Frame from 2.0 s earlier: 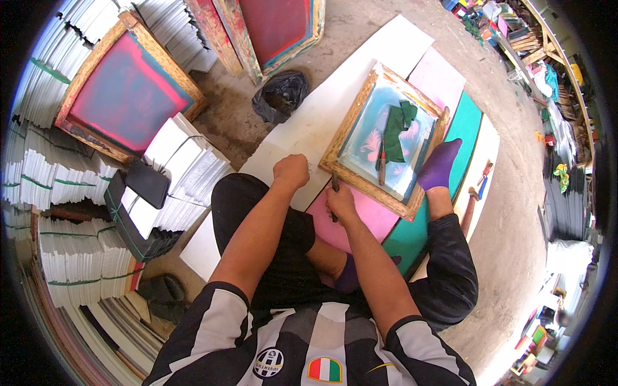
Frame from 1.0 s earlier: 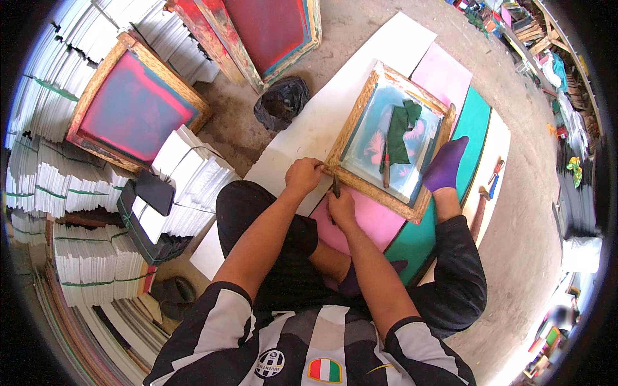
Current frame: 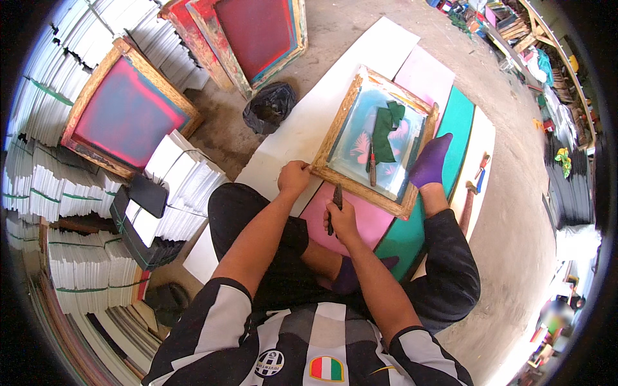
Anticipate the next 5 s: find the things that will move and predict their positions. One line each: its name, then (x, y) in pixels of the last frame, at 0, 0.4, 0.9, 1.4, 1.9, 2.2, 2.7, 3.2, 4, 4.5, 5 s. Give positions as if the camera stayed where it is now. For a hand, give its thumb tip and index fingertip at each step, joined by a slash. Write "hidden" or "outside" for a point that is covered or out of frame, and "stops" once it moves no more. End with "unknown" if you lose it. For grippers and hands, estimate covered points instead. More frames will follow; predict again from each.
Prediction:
dark metal pliers: (336, 203) (323, 198) (322, 200) (330, 197) (331, 191) (331, 190) (337, 186) (338, 188) (338, 188) (336, 188) (336, 196)
left hand: (310, 167)/(308, 167) (314, 180)/(317, 175) (291, 175)/(290, 175) (279, 177)/(279, 175) (289, 183)/(282, 176) (298, 184)/(287, 180) (301, 186)/(291, 182) (302, 184)/(291, 181) (303, 185)/(290, 182) (305, 186)/(293, 183) (306, 185)/(300, 181)
right hand: (327, 201)/(328, 207) (315, 201)/(318, 205) (313, 202)/(312, 201) (321, 195)/(322, 196) (328, 194)/(334, 194) (327, 193)/(331, 194) (335, 192)/(342, 191) (337, 196)/(344, 192) (342, 193)/(344, 193) (340, 195)/(344, 196) (331, 200)/(339, 200)

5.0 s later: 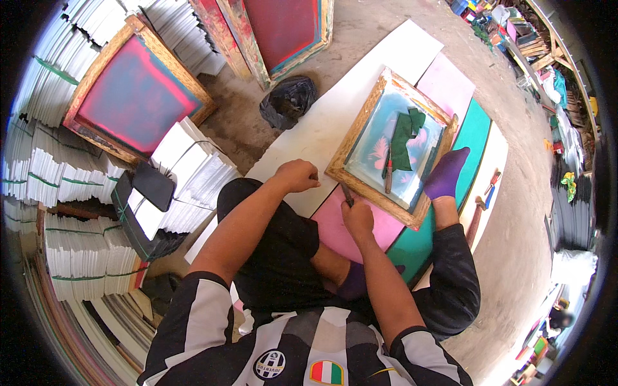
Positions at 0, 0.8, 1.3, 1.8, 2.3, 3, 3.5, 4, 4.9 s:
dark metal pliers: (349, 199) (339, 200) (347, 196) (347, 191) (347, 195) (334, 200) (342, 195) (346, 189) (341, 203)
left hand: (320, 186)/(313, 180) (311, 180)/(309, 178) (303, 190)/(298, 176) (309, 191)/(302, 179) (314, 190)/(306, 181) (313, 180)/(311, 177) (298, 179)/(298, 176) (300, 184)/(299, 178) (312, 186)/(309, 181)
right hand: (344, 203)/(351, 203) (332, 205)/(332, 205) (340, 196)/(342, 198) (342, 197)/(347, 203) (340, 199)/(343, 197) (328, 205)/(327, 205) (334, 196)/(335, 197) (341, 193)/(347, 196) (334, 202)/(334, 204)

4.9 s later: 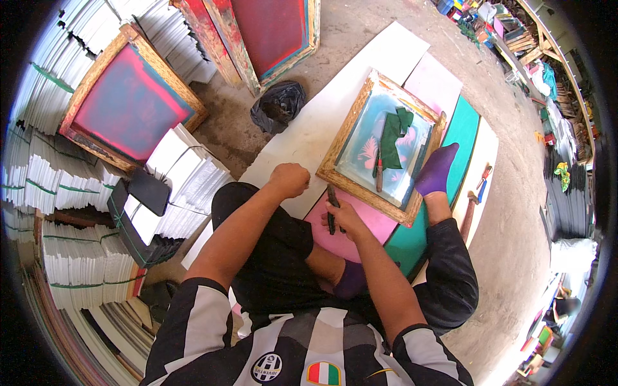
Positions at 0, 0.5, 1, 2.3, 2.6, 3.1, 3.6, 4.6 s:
dark metal pliers: (332, 204) (344, 195) (343, 197) (324, 198) (327, 201) (342, 196) (344, 195) (322, 203)
left hand: (303, 188)/(299, 184) (291, 192)/(290, 184) (300, 195)/(293, 185) (312, 185)/(310, 182) (302, 184)/(295, 180) (297, 194)/(291, 182) (304, 197)/(296, 186) (311, 188)/(309, 186)
right hand: (325, 203)/(326, 205) (338, 193)/(338, 197) (336, 196)/(338, 204) (317, 204)/(320, 207) (322, 202)/(322, 203) (338, 193)/(337, 198) (337, 197)/(339, 203) (317, 209)/(320, 209)

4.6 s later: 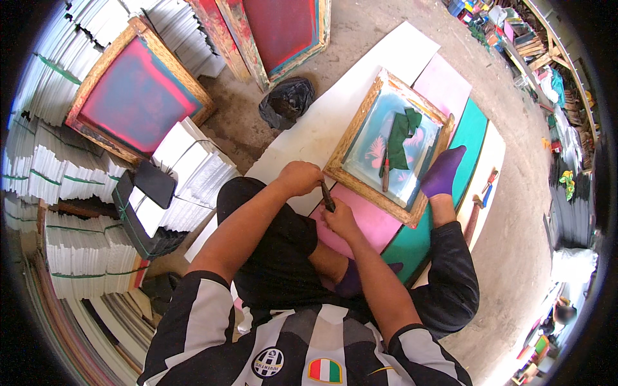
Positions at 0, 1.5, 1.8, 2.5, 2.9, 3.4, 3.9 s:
dark metal pliers: (328, 201) (344, 192) (340, 195) (345, 194) (349, 194) (349, 193) (344, 194)
left hand: (318, 185)/(316, 183) (306, 188)/(301, 179) (313, 186)/(312, 180) (304, 179)/(301, 178) (297, 179)/(298, 178) (301, 186)/(300, 179) (310, 188)/(304, 180)
right hand: (323, 206)/(326, 207) (341, 195)/(345, 198) (334, 197)/(338, 197) (340, 193)/(338, 195) (347, 187)/(342, 193) (342, 192)/(343, 199) (337, 194)/(342, 196)

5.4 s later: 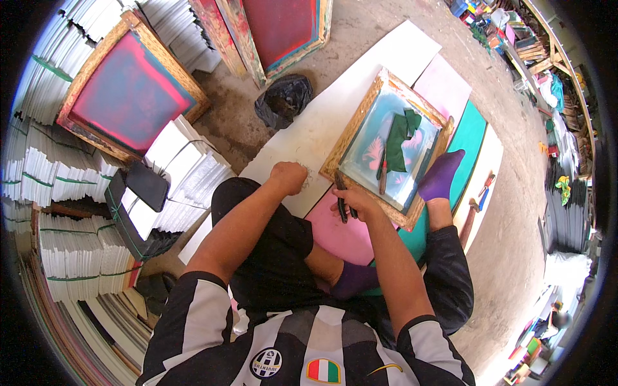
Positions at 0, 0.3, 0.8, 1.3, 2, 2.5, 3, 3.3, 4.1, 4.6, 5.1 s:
dark metal pliers: (342, 192) (339, 191) (336, 193) (325, 201) (338, 198) (340, 193) (339, 192) (337, 192) (336, 201) (342, 192) (342, 193)
left hand: (292, 184)/(293, 181) (297, 186)/(296, 181) (304, 187)/(299, 179) (317, 186)/(320, 182) (299, 184)/(293, 177) (299, 188)/(296, 179) (310, 191)/(301, 182) (308, 189)/(302, 181) (302, 179)/(299, 176) (300, 181)/(299, 179) (303, 185)/(301, 180)
right hand: (335, 190)/(336, 196) (333, 194)/(335, 199) (330, 193)/(334, 197) (321, 203)/(324, 205) (330, 196)/(329, 197) (334, 191)/(333, 196) (332, 192)/(332, 201) (330, 192)/(335, 194) (329, 201)/(326, 198) (336, 187)/(331, 197) (336, 197)/(333, 193)

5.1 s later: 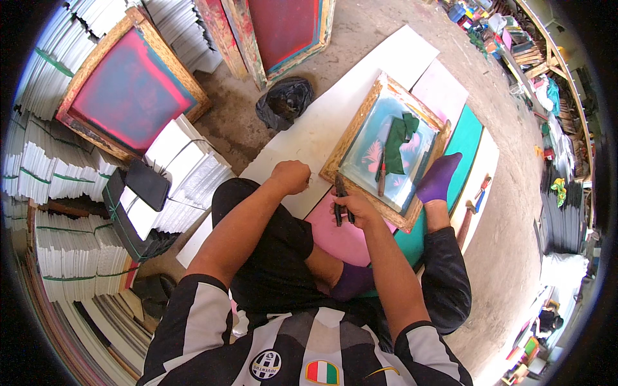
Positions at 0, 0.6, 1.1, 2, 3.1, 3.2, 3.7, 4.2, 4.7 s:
dark metal pliers: (341, 195) (341, 192) (338, 190) (321, 205) (336, 193) (335, 193) (334, 193) (330, 195) (337, 187)
right hand: (335, 198)/(332, 195) (336, 192)/(335, 195) (332, 193)/(334, 198) (315, 209)/(316, 209) (331, 199)/(336, 191) (331, 198)/(336, 191) (329, 194)/(335, 195) (324, 197)/(329, 195) (338, 193)/(342, 195)

